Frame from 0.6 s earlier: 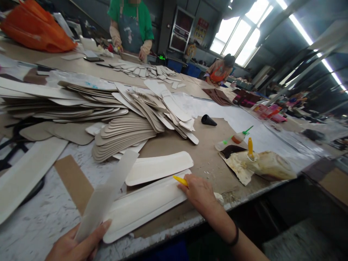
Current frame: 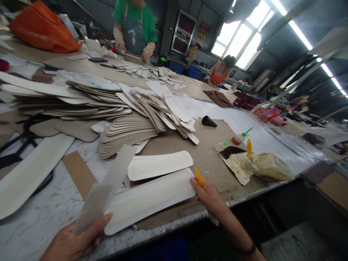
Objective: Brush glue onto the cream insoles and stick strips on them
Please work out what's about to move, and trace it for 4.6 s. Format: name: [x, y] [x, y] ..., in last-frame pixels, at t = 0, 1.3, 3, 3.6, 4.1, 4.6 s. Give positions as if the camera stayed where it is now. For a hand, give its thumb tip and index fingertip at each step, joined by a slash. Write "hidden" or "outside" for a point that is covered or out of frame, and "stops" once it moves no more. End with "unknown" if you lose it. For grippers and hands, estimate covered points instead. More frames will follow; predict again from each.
yellow-handled glue brush: [202, 186] [216, 157] [176, 212] [184, 187] [168, 191] [158, 194]
bunch of translucent white strips: hidden hidden hidden [103, 195] [112, 224] outside
cream insole: [151, 201] [158, 163] stops
translucent white strip: [151, 200] [158, 163] stops
translucent white strip: hidden hidden hidden hidden [149, 193] [166, 216]
right hand: [193, 179]/[193, 187] [204, 152]/[204, 162] [164, 207]/[160, 208] [169, 180]/[168, 191] [157, 180]/[158, 188] [151, 212]/[164, 209]

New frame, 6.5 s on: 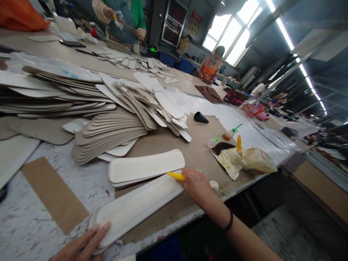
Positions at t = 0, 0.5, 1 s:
yellow-handled glue brush: [179, 177] [196, 176] [205, 186]
cream insole: [140, 205] [143, 206] [152, 203]
translucent white strip: [141, 204] [144, 205] [151, 204]
right hand: [182, 178]/[184, 178] [188, 176]/[190, 182] [190, 185]/[196, 189]

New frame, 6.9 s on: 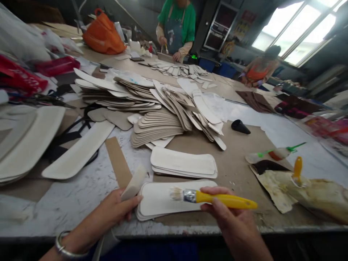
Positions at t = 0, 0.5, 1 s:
yellow-handled glue brush: [213, 199] [180, 199] [181, 199]
right hand: [215, 196]/[210, 191] [178, 197]/[177, 194] [175, 197]/[175, 194]

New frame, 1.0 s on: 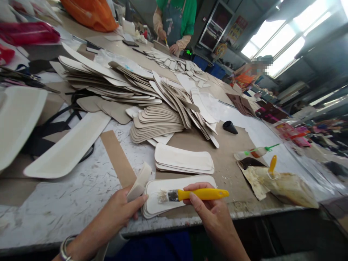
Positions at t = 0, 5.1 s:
yellow-handled glue brush: [194, 194] [164, 187]
bunch of translucent white strips: [139, 183] [153, 227]
left hand: [149, 194]/[142, 202] [134, 222]/[152, 205]
right hand: [188, 193]/[186, 190] [162, 190]/[165, 193]

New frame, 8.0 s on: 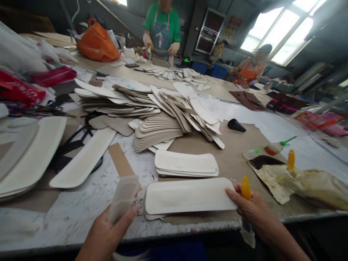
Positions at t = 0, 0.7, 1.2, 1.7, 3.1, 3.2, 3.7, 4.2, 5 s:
yellow-handled glue brush: [246, 203] [230, 204] [232, 214] [233, 212] [210, 193] [197, 195] [186, 199] [237, 200] [240, 203]
bunch of translucent white strips: [123, 200] [118, 199] [121, 201] hidden [137, 189] [137, 190] [141, 195] [139, 196] [137, 198]
cream insole: [190, 196] [172, 204] [174, 212] [172, 204] [181, 200] stops
left hand: [137, 205]/[137, 198] [133, 202]/[136, 196] [135, 210]/[141, 205] unknown
right hand: [225, 188]/[232, 198] [212, 197]/[216, 208] [217, 200]/[215, 206] [216, 195]/[217, 206] [214, 180]/[201, 190] [195, 184]/[190, 192] [178, 193]/[180, 197] [227, 193]/[226, 197] [227, 196]/[227, 199]

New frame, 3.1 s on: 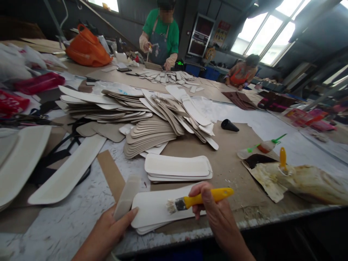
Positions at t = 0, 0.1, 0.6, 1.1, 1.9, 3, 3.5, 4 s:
yellow-handled glue brush: [200, 199] [188, 202] [176, 207] [229, 203] [232, 207] [181, 231] [184, 240] [176, 206]
bunch of translucent white strips: [126, 199] [126, 201] [130, 205] [128, 206] [125, 209] hidden [151, 233] [111, 228]
translucent white strip: hidden hidden hidden hidden hidden hidden [175, 206] [187, 238]
left hand: [140, 205]/[132, 216] [139, 206]/[132, 220] [138, 212]/[131, 222] [137, 215]/[129, 233] [136, 216]/[131, 235] unknown
right hand: [203, 185]/[192, 196] [184, 191]/[180, 199] [167, 201]/[170, 205] [219, 197]/[218, 202] [219, 200]/[220, 203] [166, 205]/[171, 216] [172, 214]/[173, 224] [165, 221]/[179, 224]

